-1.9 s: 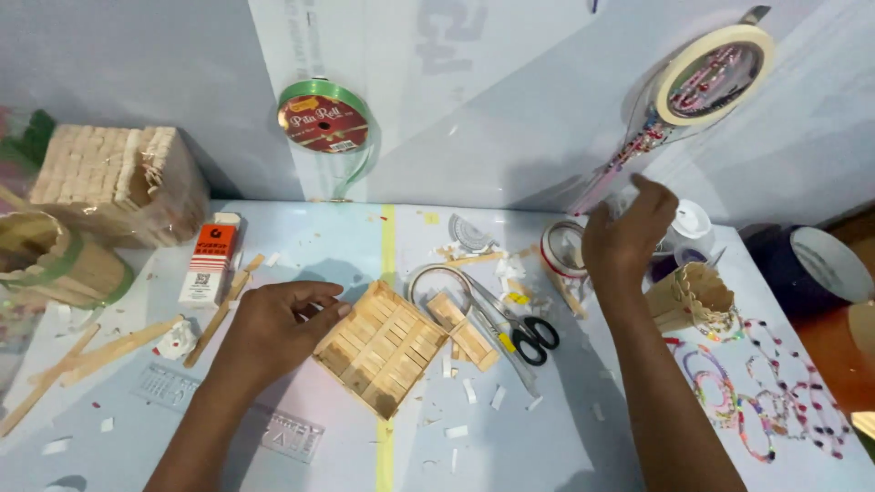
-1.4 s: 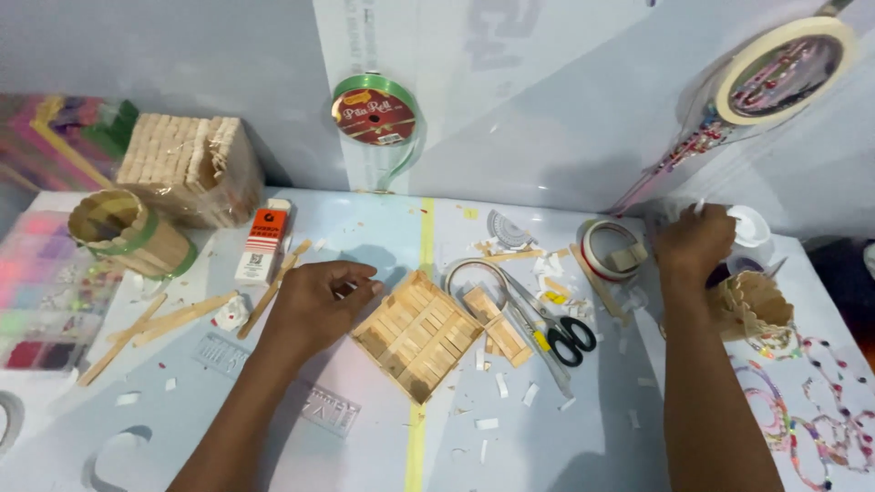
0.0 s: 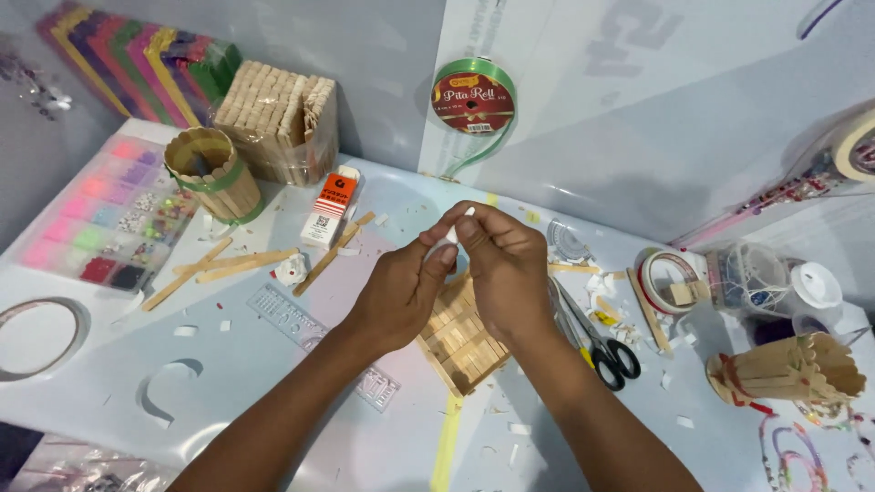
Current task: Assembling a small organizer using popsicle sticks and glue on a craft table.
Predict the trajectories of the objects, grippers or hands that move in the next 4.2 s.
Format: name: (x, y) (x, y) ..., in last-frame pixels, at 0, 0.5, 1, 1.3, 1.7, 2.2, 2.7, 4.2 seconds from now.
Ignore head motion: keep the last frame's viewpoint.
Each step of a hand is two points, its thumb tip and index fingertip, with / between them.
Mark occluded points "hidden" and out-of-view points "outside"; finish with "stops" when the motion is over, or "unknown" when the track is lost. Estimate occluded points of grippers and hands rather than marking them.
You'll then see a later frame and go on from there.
small white glue bottle: (450, 243) (451, 242) (440, 267) (443, 279) (432, 256) (426, 251) (427, 242) (472, 339)
small white glue cap: (468, 215) (463, 219) (476, 209) (482, 204) (490, 198) hidden hidden (450, 232)
left hand: (446, 244)/(458, 263) (447, 241)/(454, 283) (446, 244)/(443, 287) (448, 267)/(442, 305) (435, 241)/(447, 272) (423, 229)/(460, 230) (405, 211)/(428, 225) (427, 250)/(429, 249)
right hand: (460, 213)/(440, 216) (466, 210)/(445, 215) (457, 246)/(459, 249) (457, 276)/(461, 278) (483, 204)/(478, 200) (453, 248)/(447, 238) (462, 252)/(446, 218) (461, 352)/(473, 336)

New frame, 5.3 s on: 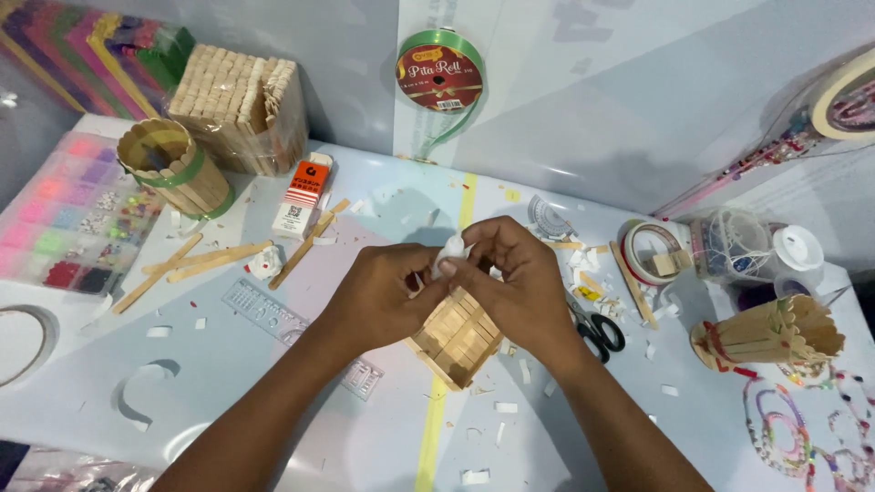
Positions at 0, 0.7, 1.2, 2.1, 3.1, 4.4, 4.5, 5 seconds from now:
popsicle stick tray: (458, 328) (460, 320) (459, 301) (472, 290) (478, 273) (498, 287) stops
small white glue bottle: (450, 257) (501, 273) (513, 285) (525, 279) (533, 286) hidden hidden hidden
left hand: (449, 279)/(445, 283) (419, 298)/(417, 281) (416, 269)/(418, 260) (425, 245)/(427, 234) (465, 285)/(444, 236) (494, 326)/(479, 276) stops
right hand: (449, 266)/(464, 242) (496, 286)/(502, 271) (502, 297)/(502, 284) (513, 292)/(518, 279) (522, 292)/(525, 276) (527, 293)/(547, 253) stops

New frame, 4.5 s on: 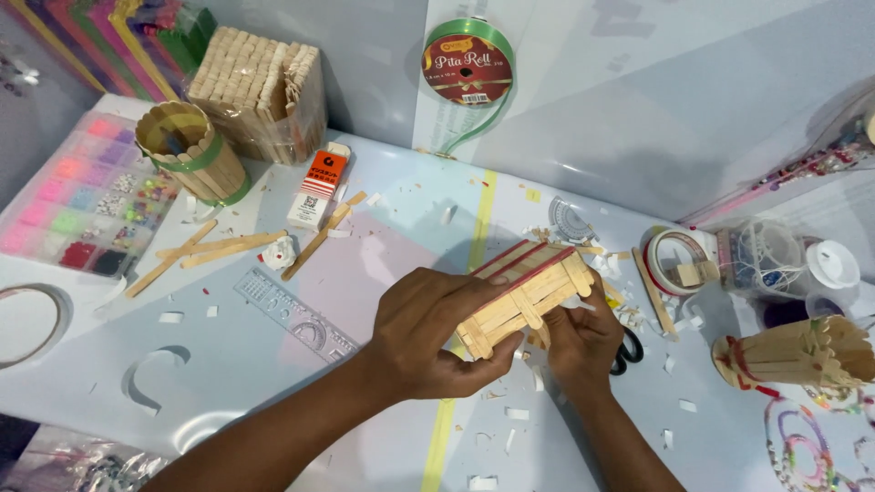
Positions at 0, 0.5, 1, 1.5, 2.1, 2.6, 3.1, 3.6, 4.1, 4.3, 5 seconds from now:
popsicle stick tray: (522, 294) (522, 295) (522, 294) (526, 292) (524, 292) (492, 268) (476, 270) (472, 276) stops
small white glue bottle: hidden hidden hidden hidden hidden (555, 286) (492, 279) (477, 273) (472, 270) (472, 270) (485, 279)
left hand: (518, 333)/(506, 281) (515, 332)/(502, 283) (516, 331)/(503, 287) (515, 336)/(503, 284) (514, 331)/(501, 286) (457, 241)/(419, 202) (447, 230)/(415, 212) (449, 234)/(414, 216) stops
right hand: (543, 298)/(566, 257) (541, 296)/(564, 258) (541, 293)/(572, 254) (540, 291)/(566, 251) (540, 297)/(569, 257) (542, 290)/(554, 279) (485, 292)/(495, 274) (475, 282)/(481, 266) (468, 279)/(475, 266) (467, 280)/(474, 267) (476, 283)/(484, 269)

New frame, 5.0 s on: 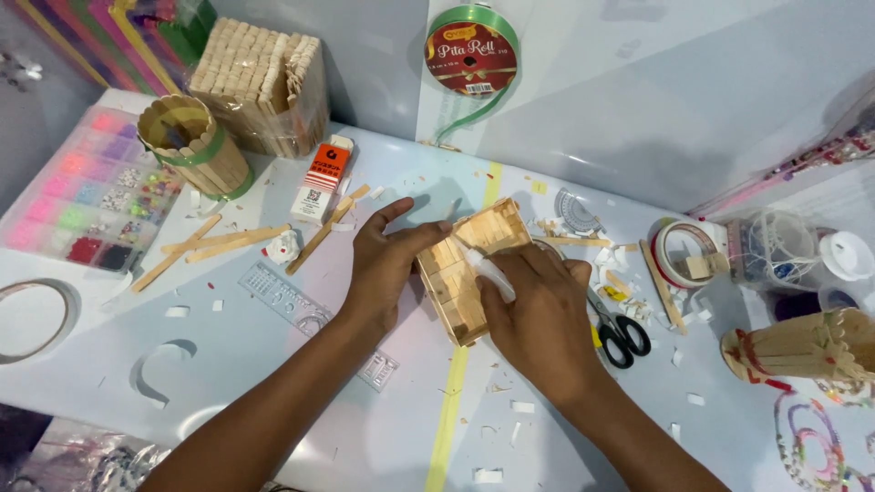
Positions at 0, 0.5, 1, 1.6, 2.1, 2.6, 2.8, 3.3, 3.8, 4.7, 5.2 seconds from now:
small white glue bottle: (489, 273) (485, 267) (487, 270) (541, 249) (552, 252) (581, 254) (583, 256) (587, 258) (593, 265) (583, 266) (579, 266)
right hand: (480, 277)/(489, 263) (476, 272)/(484, 259) (477, 275)/(483, 262) (539, 258)/(544, 256) (546, 263)/(550, 255) (576, 271)/(577, 258) (575, 272)/(583, 274) (577, 270)/(592, 268) (580, 275)/(594, 275) (575, 277)/(584, 271) (569, 279)/(580, 269)

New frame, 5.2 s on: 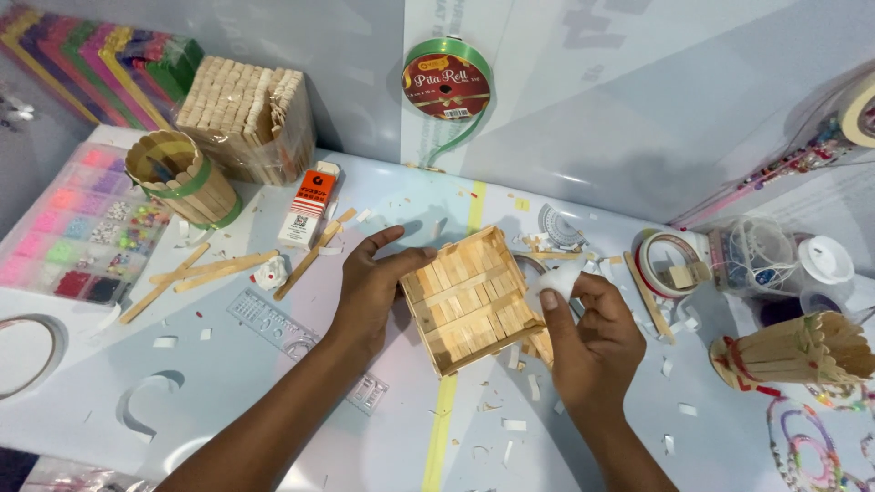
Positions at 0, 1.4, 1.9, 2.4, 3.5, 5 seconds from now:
popsicle stick tray: (470, 299) (468, 298) (468, 299) (471, 295) (472, 289) (487, 277)
small white glue bottle: (559, 282) (527, 284) (527, 285) (528, 284) (529, 284) (551, 339)
left hand: (431, 253)/(404, 230) (430, 252)/(402, 229) (430, 251)/(402, 230) (433, 248)/(405, 229) (438, 251)/(414, 228) (486, 328)/(442, 318)
right hand: (550, 295)/(561, 284) (525, 298)/(529, 273) (525, 298)/(529, 273) (527, 299)/(535, 274) (528, 297)/(531, 280) (537, 346)/(548, 367)

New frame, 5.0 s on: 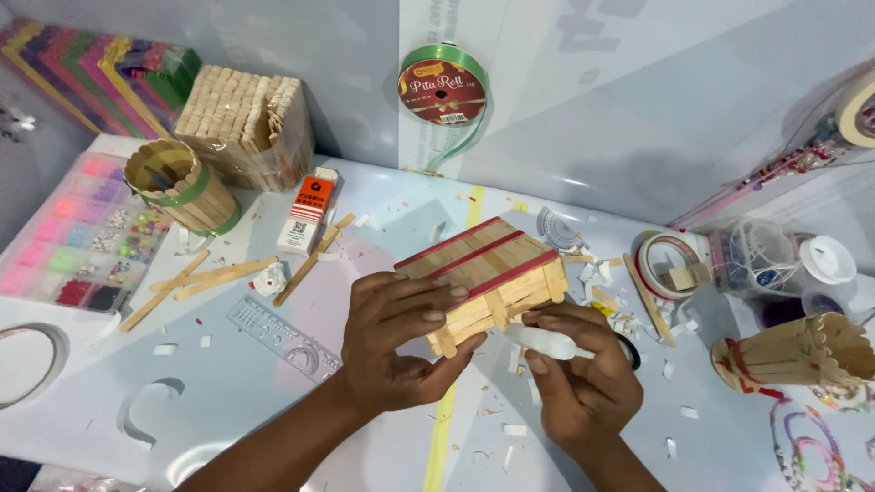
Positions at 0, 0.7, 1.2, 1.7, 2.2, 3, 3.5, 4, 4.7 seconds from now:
popsicle stick tray: (481, 280) (470, 272) (471, 271) (468, 301) (461, 315) (451, 321) (449, 324) stops
small white glue bottle: (547, 342) (542, 305) (515, 297) (500, 292) (485, 299) (494, 302) (480, 310) (469, 299) (467, 298)
left hand: (481, 332)/(436, 322) (448, 306)/(397, 274) (451, 288)/(405, 243) (439, 261)/(438, 236) (440, 265)/(434, 241) (443, 266)/(429, 247) stops
right hand: (533, 349)/(545, 370) (536, 314)/(544, 291) (512, 304)/(514, 286) (498, 301)/(503, 284) (482, 307)/(489, 293) (487, 314)/(498, 293) (482, 317)/(480, 297) (470, 310)/(477, 296) (467, 309)/(477, 294)

